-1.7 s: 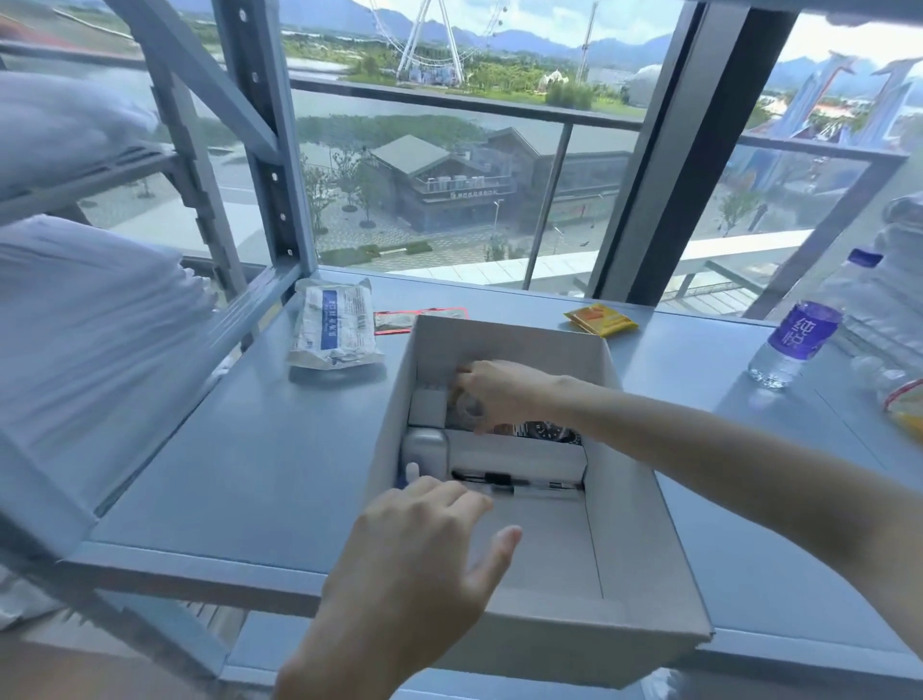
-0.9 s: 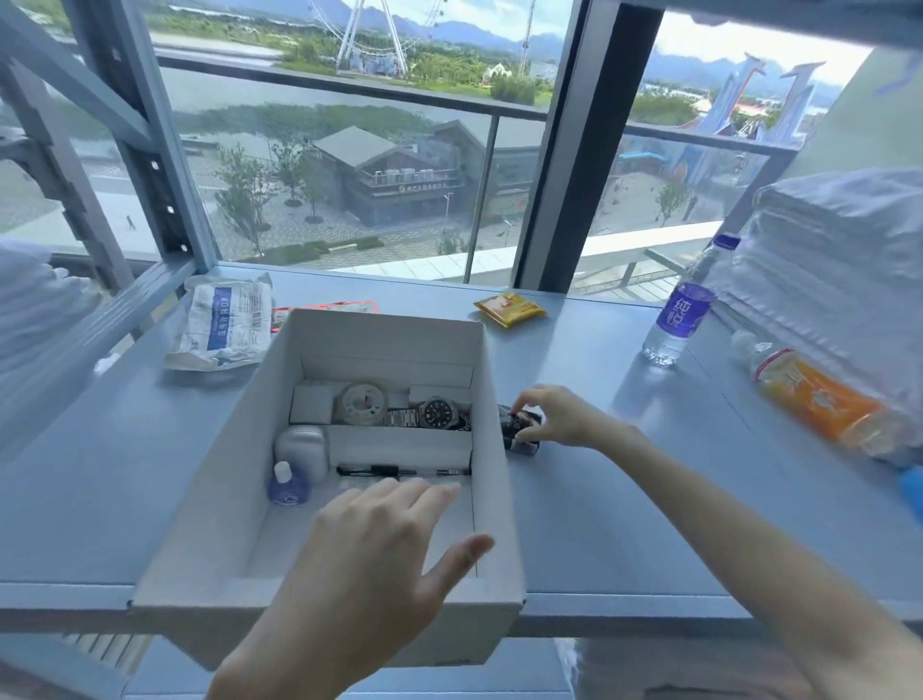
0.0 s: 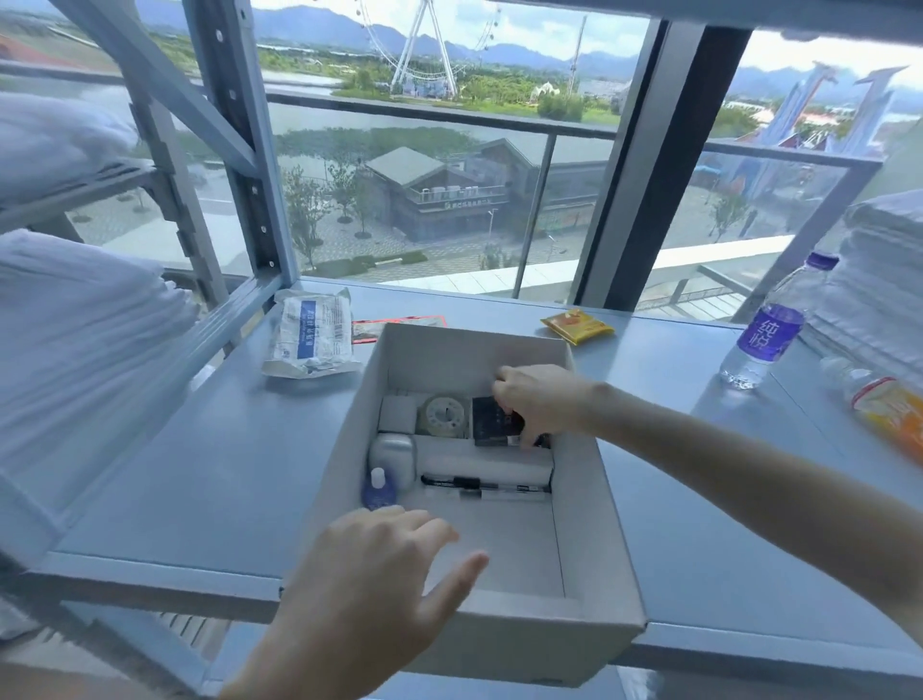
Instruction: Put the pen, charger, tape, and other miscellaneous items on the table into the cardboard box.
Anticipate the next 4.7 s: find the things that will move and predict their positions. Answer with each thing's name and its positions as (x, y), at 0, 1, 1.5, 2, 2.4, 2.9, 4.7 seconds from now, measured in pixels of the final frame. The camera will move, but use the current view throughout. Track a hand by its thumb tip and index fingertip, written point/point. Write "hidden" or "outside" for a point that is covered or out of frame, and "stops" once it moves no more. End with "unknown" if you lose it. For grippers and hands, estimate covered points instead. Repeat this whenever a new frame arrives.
white cardboard box: (476, 498) (476, 498) (476, 498) (476, 498) (476, 498) (509, 497) (482, 488)
black Face tissue pack: (496, 420) (554, 529) stops
small blue bottle with white cap: (379, 491) (386, 474) (481, 420) (488, 431) stops
left hand: (481, 532)/(455, 564) (437, 549)/(401, 581) (435, 549)/(393, 591) (436, 547)/(397, 588) (464, 580)/(432, 593) (544, 608)/(476, 596) (398, 555)/(407, 537)
right hand: (527, 438)/(514, 403) (384, 461)/(383, 463) (480, 397)/(479, 403) (488, 388)/(475, 385) (484, 451)/(493, 451) (600, 633)/(648, 627) (538, 459)/(526, 464)

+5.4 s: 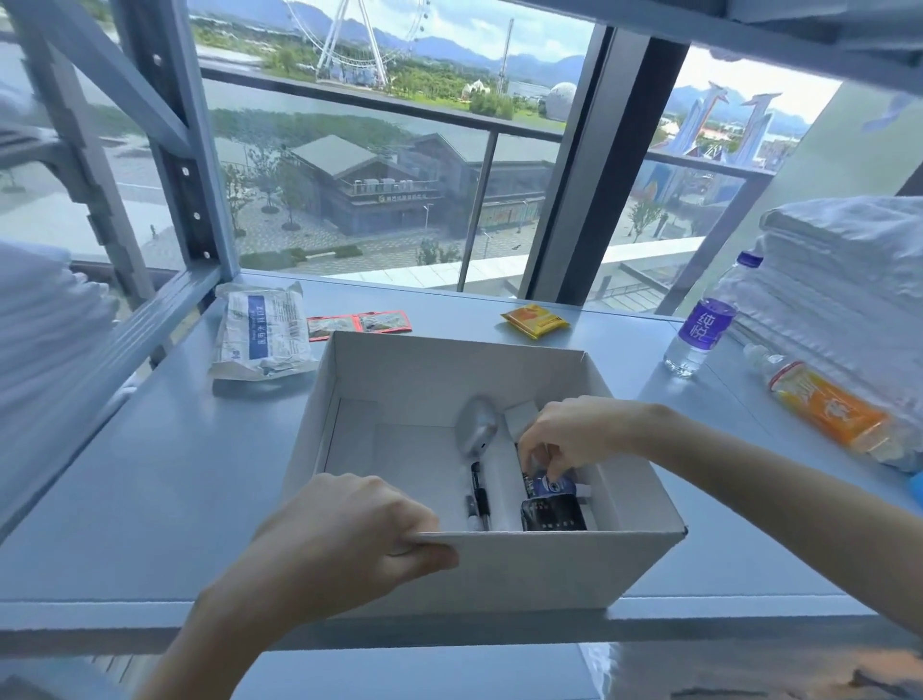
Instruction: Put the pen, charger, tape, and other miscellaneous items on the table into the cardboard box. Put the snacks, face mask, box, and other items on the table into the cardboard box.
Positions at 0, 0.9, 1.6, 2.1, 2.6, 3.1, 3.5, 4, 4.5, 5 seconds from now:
red-edged twin snack sachet: (358, 325) (358, 325) (358, 325) (357, 322) (358, 322) (421, 271) (461, 294) (549, 389) (569, 430) (568, 423)
white and blue face mask pack: (263, 332) (263, 332) (245, 359) (232, 366) stops
left hand: (446, 559)/(421, 524) (234, 384)/(250, 364) (212, 405)/(221, 410) (325, 343)/(333, 323) (327, 327)/(335, 323) (381, 236)/(383, 203) (448, 306)/(453, 289) (456, 356)/(472, 314) (449, 372)/(470, 321) (450, 369)/(471, 316)
right hand: (548, 477)/(526, 470) (400, 354)/(383, 343) (394, 345)/(376, 333) (459, 357)/(432, 325) (443, 357)/(430, 326) (447, 286)/(448, 276) (464, 286)/(459, 273) (537, 370)/(547, 354) (596, 431)/(578, 420) (582, 420)/(573, 410)

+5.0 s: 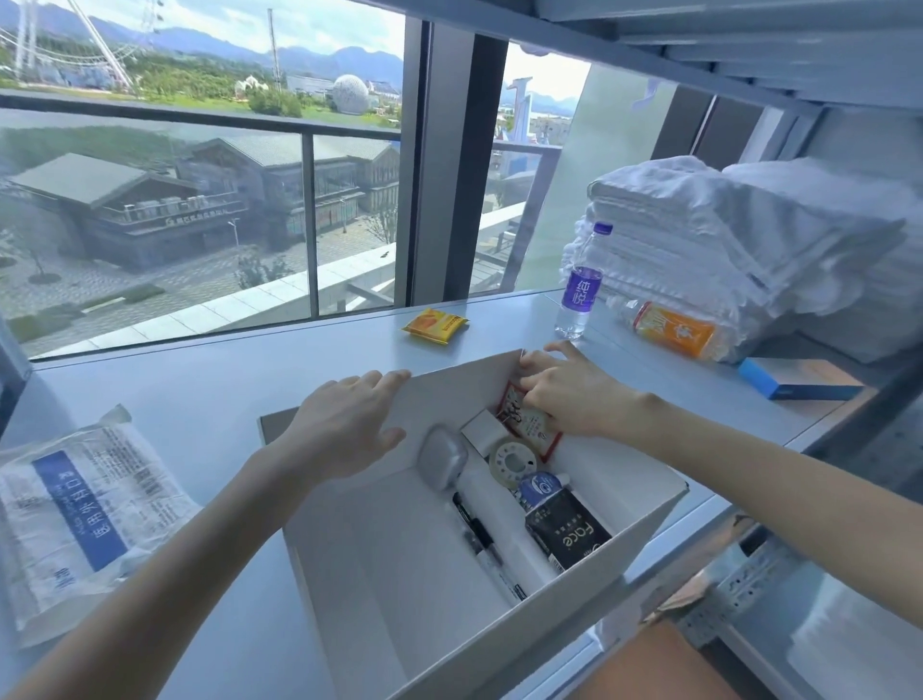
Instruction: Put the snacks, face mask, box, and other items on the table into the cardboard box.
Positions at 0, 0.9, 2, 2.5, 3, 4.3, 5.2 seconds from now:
yellow snack packet: (436, 326) (436, 326) (546, 395) (617, 364) (608, 450) (606, 471) (619, 487)
white and blue face mask pack: (87, 512) (87, 512) (87, 512) (87, 512) (87, 512) (87, 512) (106, 506)
left hand: (413, 411)/(414, 348) (415, 384)/(396, 379) (394, 392)/(398, 385) unknown
right hand: (545, 415)/(530, 407) (492, 340)/(482, 329) (558, 407)/(577, 402) (639, 363)/(656, 356) (607, 432)/(619, 414) (581, 457)/(581, 455) (406, 584)/(384, 573)

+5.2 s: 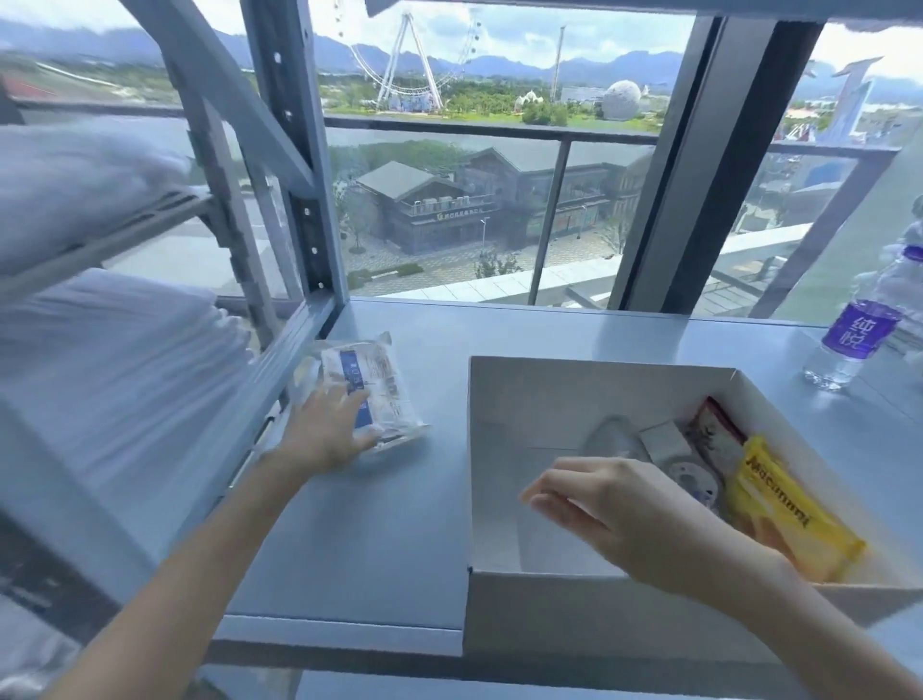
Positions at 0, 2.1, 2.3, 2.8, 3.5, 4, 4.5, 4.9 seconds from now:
white and blue face mask pack: (363, 393) (833, 395) (860, 429) (808, 411) (794, 429) (790, 441) (794, 454) (793, 458)
left hand: (377, 429)/(366, 389) (789, 344)/(798, 334) (779, 366)/(793, 345) (710, 326)/(707, 327) (693, 341)/(702, 334) (701, 345)/(708, 333) (730, 463)/(780, 398) (718, 457)/(758, 386)
right hand: (539, 498)/(525, 499) (888, 373)/outside (904, 415)/outside (886, 410)/(879, 387) outside (892, 466)/(917, 422) (897, 449)/(921, 404) (839, 505)/(854, 430)

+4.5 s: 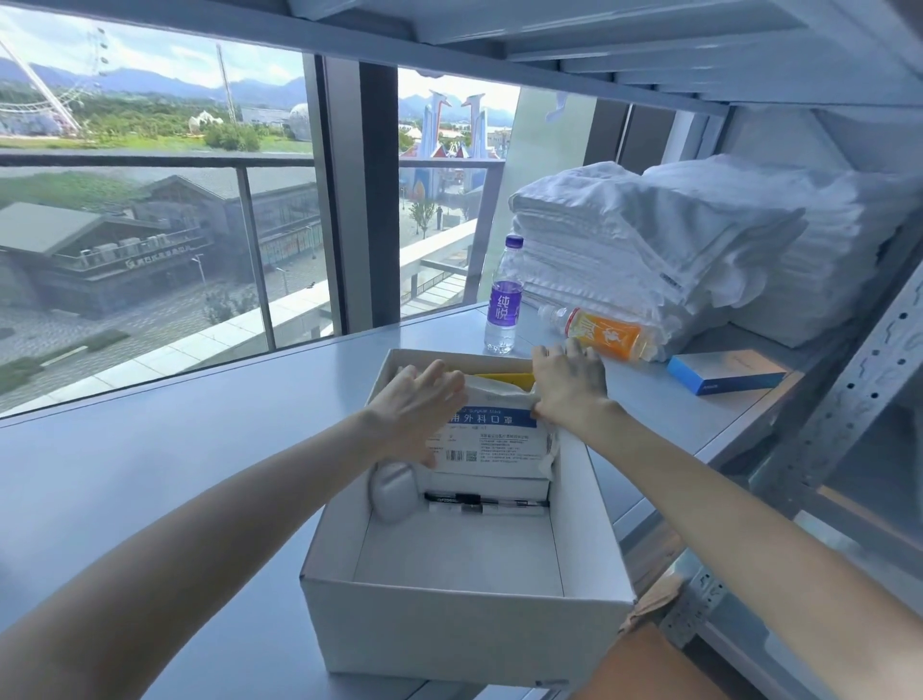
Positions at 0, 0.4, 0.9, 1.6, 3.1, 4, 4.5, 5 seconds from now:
blue and white Anker box: (725, 371) (725, 371) (725, 371) (725, 371) (749, 380) (744, 327) (602, 442) (512, 561)
left hand: (445, 460)/(461, 386) (436, 457)/(445, 381) (459, 453)/(457, 401) (463, 404)/(456, 381) (578, 388)/(569, 393) (688, 326)/(590, 311) unknown
right hand: (538, 396)/(540, 358) (521, 456)/(513, 393) (496, 430)/(510, 400) (544, 418)/(537, 393) (674, 411)/(657, 391) (680, 380)/(656, 300) (564, 412)/(526, 382) (512, 564)/(474, 499)

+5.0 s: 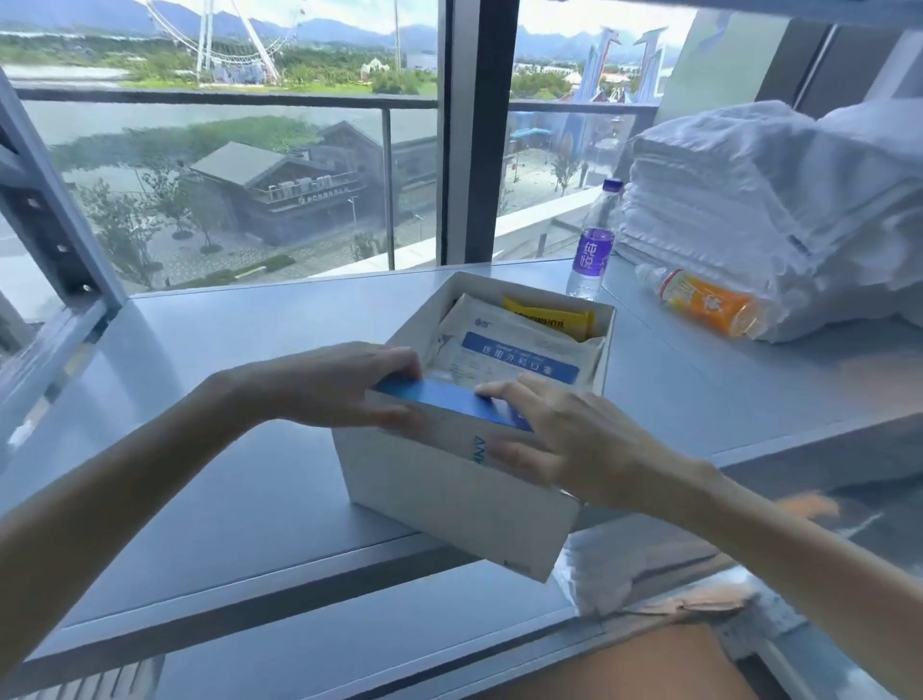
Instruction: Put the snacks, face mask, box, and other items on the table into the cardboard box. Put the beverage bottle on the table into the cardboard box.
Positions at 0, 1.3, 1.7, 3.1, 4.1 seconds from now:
white cardboard box: (476, 433) (422, 422) (382, 427) stops
blue and white Anker box: (459, 419) (273, 404) (242, 392) (249, 403) (250, 431)
right hand: (479, 441)/(467, 388) (307, 454)/(279, 400) (255, 371)/(275, 343) (283, 410)/(293, 368) (577, 314)/(558, 298)

